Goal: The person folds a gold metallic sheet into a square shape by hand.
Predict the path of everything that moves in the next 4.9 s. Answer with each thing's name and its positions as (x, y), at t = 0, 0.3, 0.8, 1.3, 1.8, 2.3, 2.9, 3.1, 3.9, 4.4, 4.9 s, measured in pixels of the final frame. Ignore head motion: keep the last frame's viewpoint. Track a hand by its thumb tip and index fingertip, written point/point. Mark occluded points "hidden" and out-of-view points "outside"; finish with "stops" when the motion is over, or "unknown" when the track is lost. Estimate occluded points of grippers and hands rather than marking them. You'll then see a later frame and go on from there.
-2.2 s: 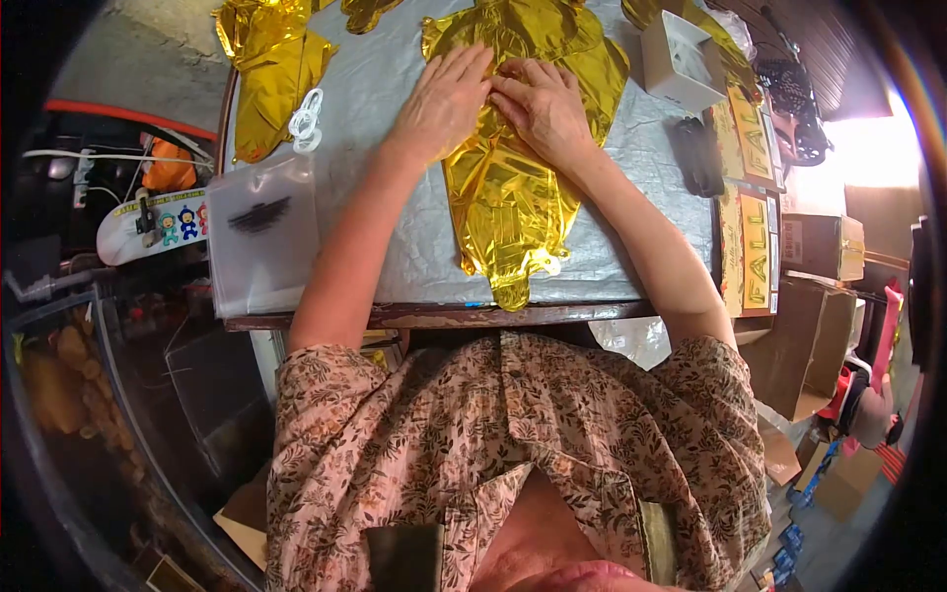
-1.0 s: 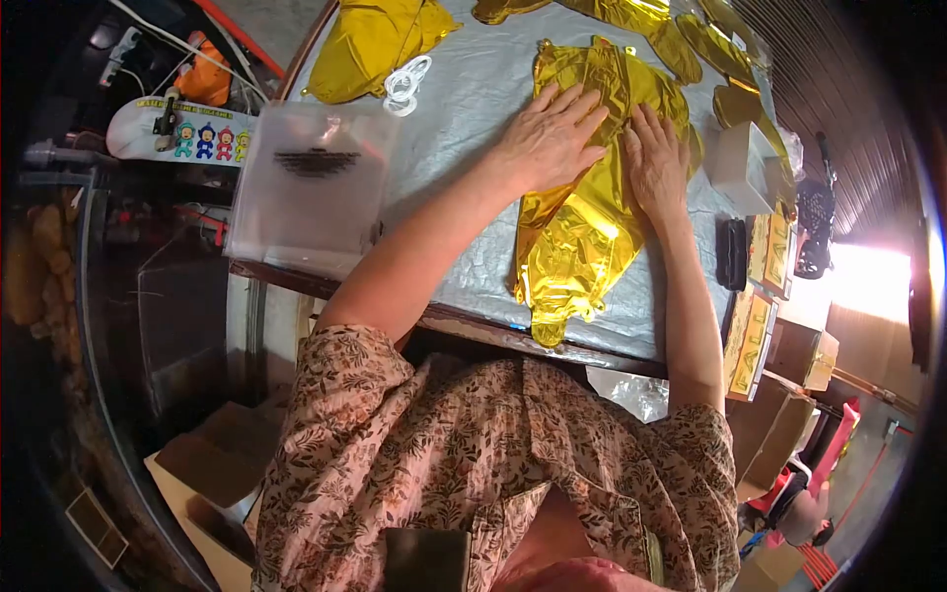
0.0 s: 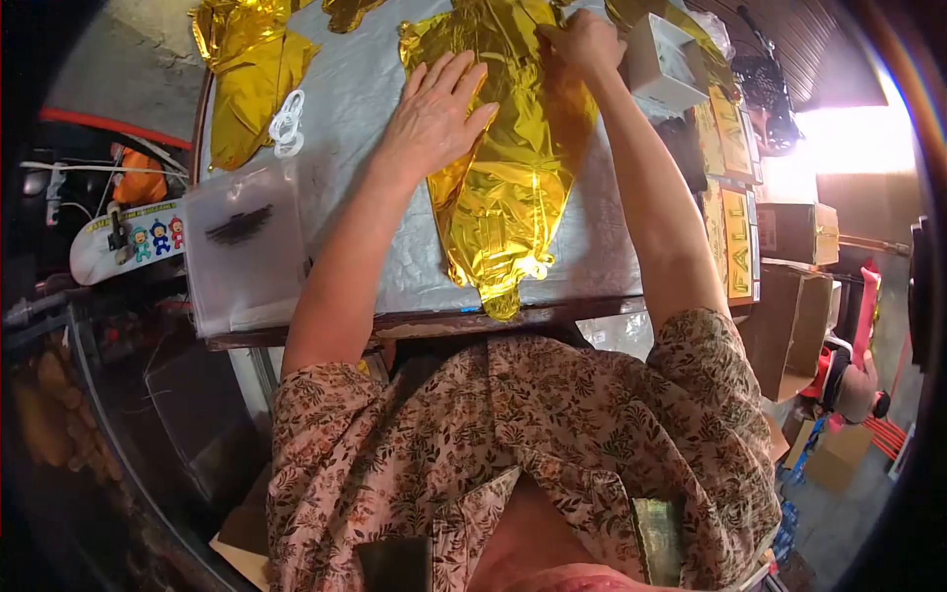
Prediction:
right hand: (555, 27)/(576, 23) (552, 22)/(564, 22) outside (535, 0)/(544, 0) (481, 3)/(482, 10) (542, 52)/(503, 29) (523, 55)/(492, 40) (523, 57)/(490, 44) (537, 50)/(496, 34) (536, 54)/(495, 40) (587, 48)/(595, 31)

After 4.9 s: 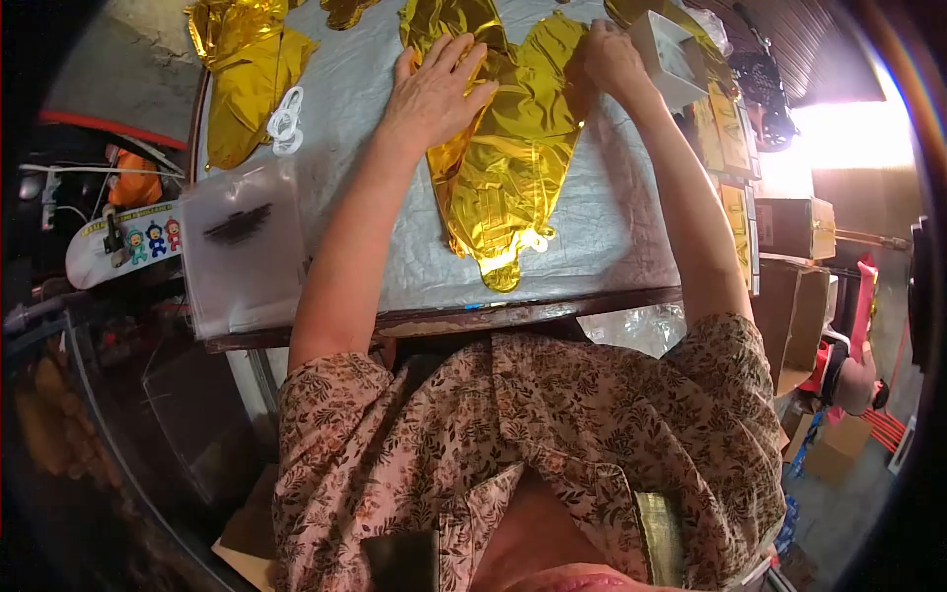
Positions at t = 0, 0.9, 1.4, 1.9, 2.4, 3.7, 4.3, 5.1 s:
gold metallic foil sheet: (499, 115) (489, 112) (486, 116) (485, 114) (472, 111) stops
left hand: (489, 87)/(477, 44) (480, 85)/(467, 59) (484, 83)/(485, 48) (471, 85)/(475, 63) (379, 38)/(378, 6) (459, 47)/(498, 38) (464, 45)/(502, 35) (487, 51)/(506, 50)
right hand: (586, 45)/(594, 27) (540, 1)/outside (527, 87)/(499, 53) (524, 90)/(497, 53) (529, 86)/(497, 55) stops

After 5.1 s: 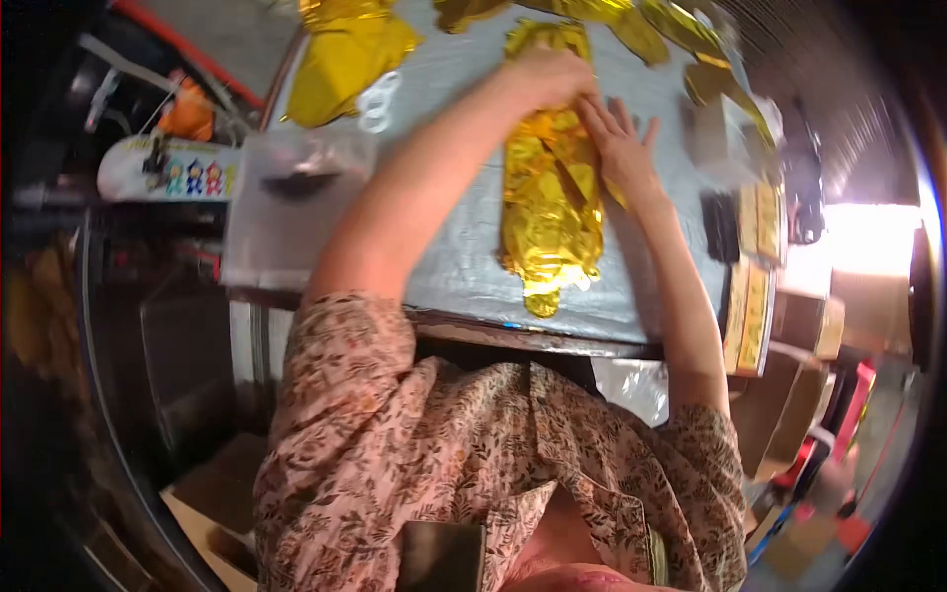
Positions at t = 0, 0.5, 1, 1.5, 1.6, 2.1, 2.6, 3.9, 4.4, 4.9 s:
left hand: (578, 95)/(593, 99) (579, 91)/(593, 94) (577, 98)/(594, 98) (588, 121)/(592, 98) (586, 121)/(591, 98) (576, 117)/(591, 94) (582, 123)/(594, 94) (528, 113)/(520, 91) (531, 111)/(519, 98) (536, 117)/(534, 94)
right hand: (607, 144)/(580, 101) (607, 146)/(582, 100) (614, 167)/(589, 121) (593, 228)/(582, 184) (597, 249)/(584, 205) (595, 171)/(596, 132) (619, 192)/(606, 166) (574, 121)/(571, 102) (567, 122)/(561, 101) (566, 127)/(554, 105)

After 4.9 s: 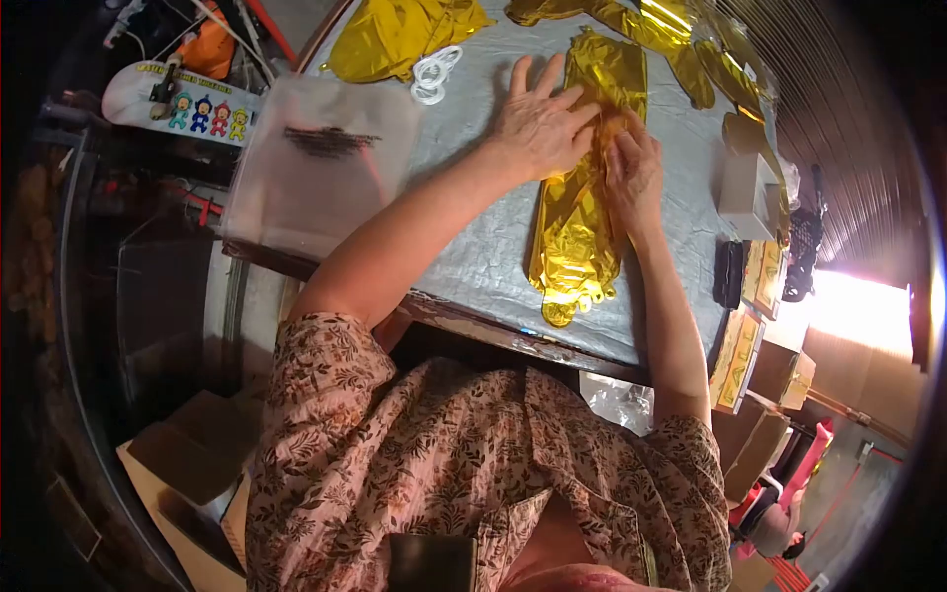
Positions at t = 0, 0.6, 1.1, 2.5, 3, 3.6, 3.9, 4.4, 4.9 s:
left hand: (588, 128)/(590, 105) (584, 127)/(566, 111) (578, 127)/(558, 110) (576, 127)/(569, 107) (559, 113)/(569, 84) (583, 104)/(608, 97) (590, 102)/(609, 98) (616, 97)/(641, 105) (635, 113)/(641, 110)

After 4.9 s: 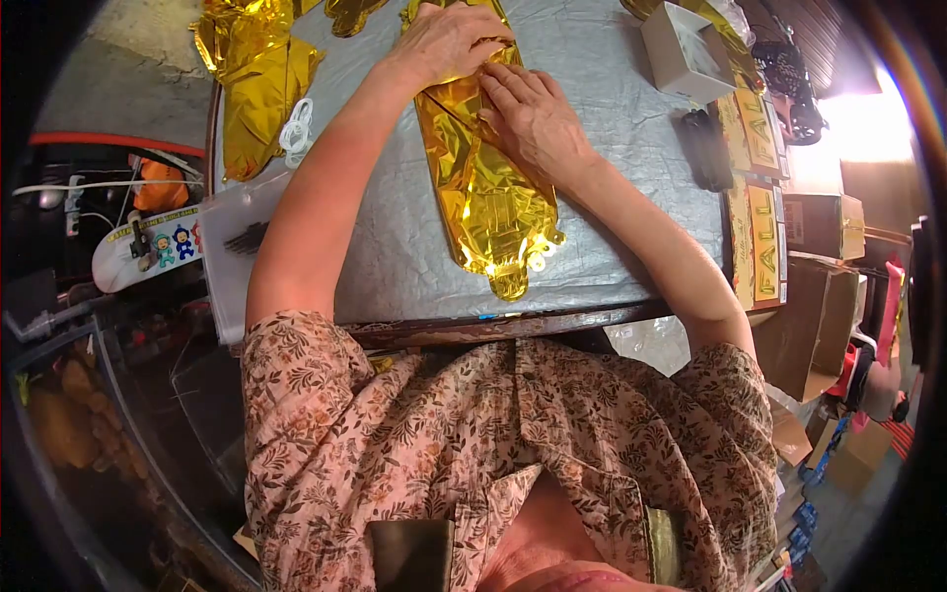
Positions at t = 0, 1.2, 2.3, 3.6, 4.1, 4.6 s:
left hand: (494, 43)/(503, 35) (506, 47)/(505, 39) (508, 48)/(508, 39) (518, 130)/(524, 90) stops
right hand: (488, 113)/(486, 76) (466, 226)/(427, 161) (490, 207)/(447, 173) (422, 55)/(405, 69) outside (547, 30)/(504, 6)

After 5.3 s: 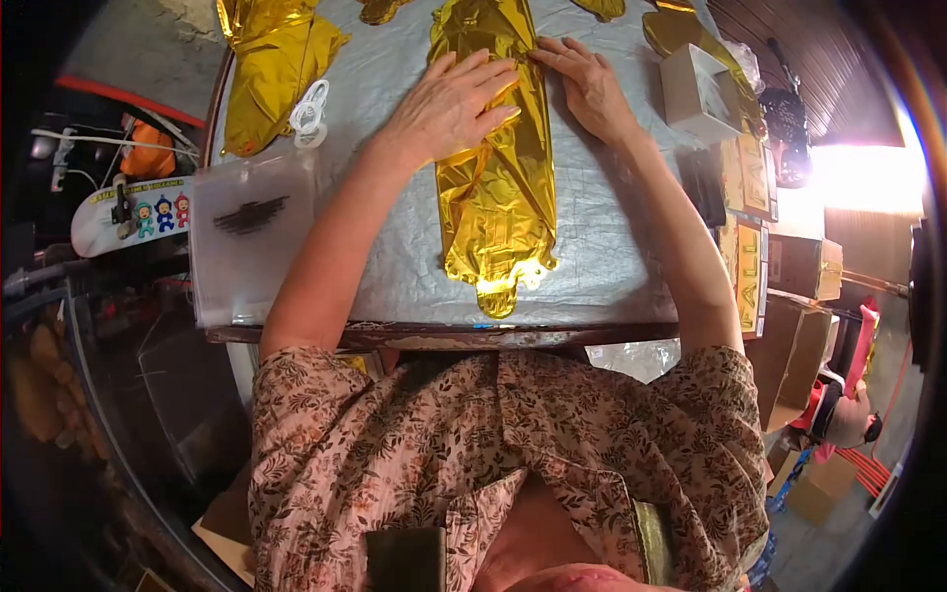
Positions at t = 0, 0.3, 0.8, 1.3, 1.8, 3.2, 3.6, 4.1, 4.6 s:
gold metallic foil sheet: (493, 130) (492, 132) (488, 133) (491, 135) (493, 133) (489, 69) stops
left hand: (509, 111)/(512, 71) (510, 113)/(513, 74) (430, 49)/(446, 37) (442, 88)/(465, 78) (426, 109)/(454, 93) (464, 84)/(438, 96) (456, 95)/(443, 86) (453, 90)/(434, 87) (452, 89)/(433, 89)
right hand: (572, 75)/(534, 51) (555, 81)/(531, 53) (540, 92)/(529, 68) (554, 96)/(536, 72) (562, 125)/(537, 109) (542, 101)/(542, 95) (543, 98)/(540, 93) (536, 96)/(541, 94) (538, 88)/(545, 85)

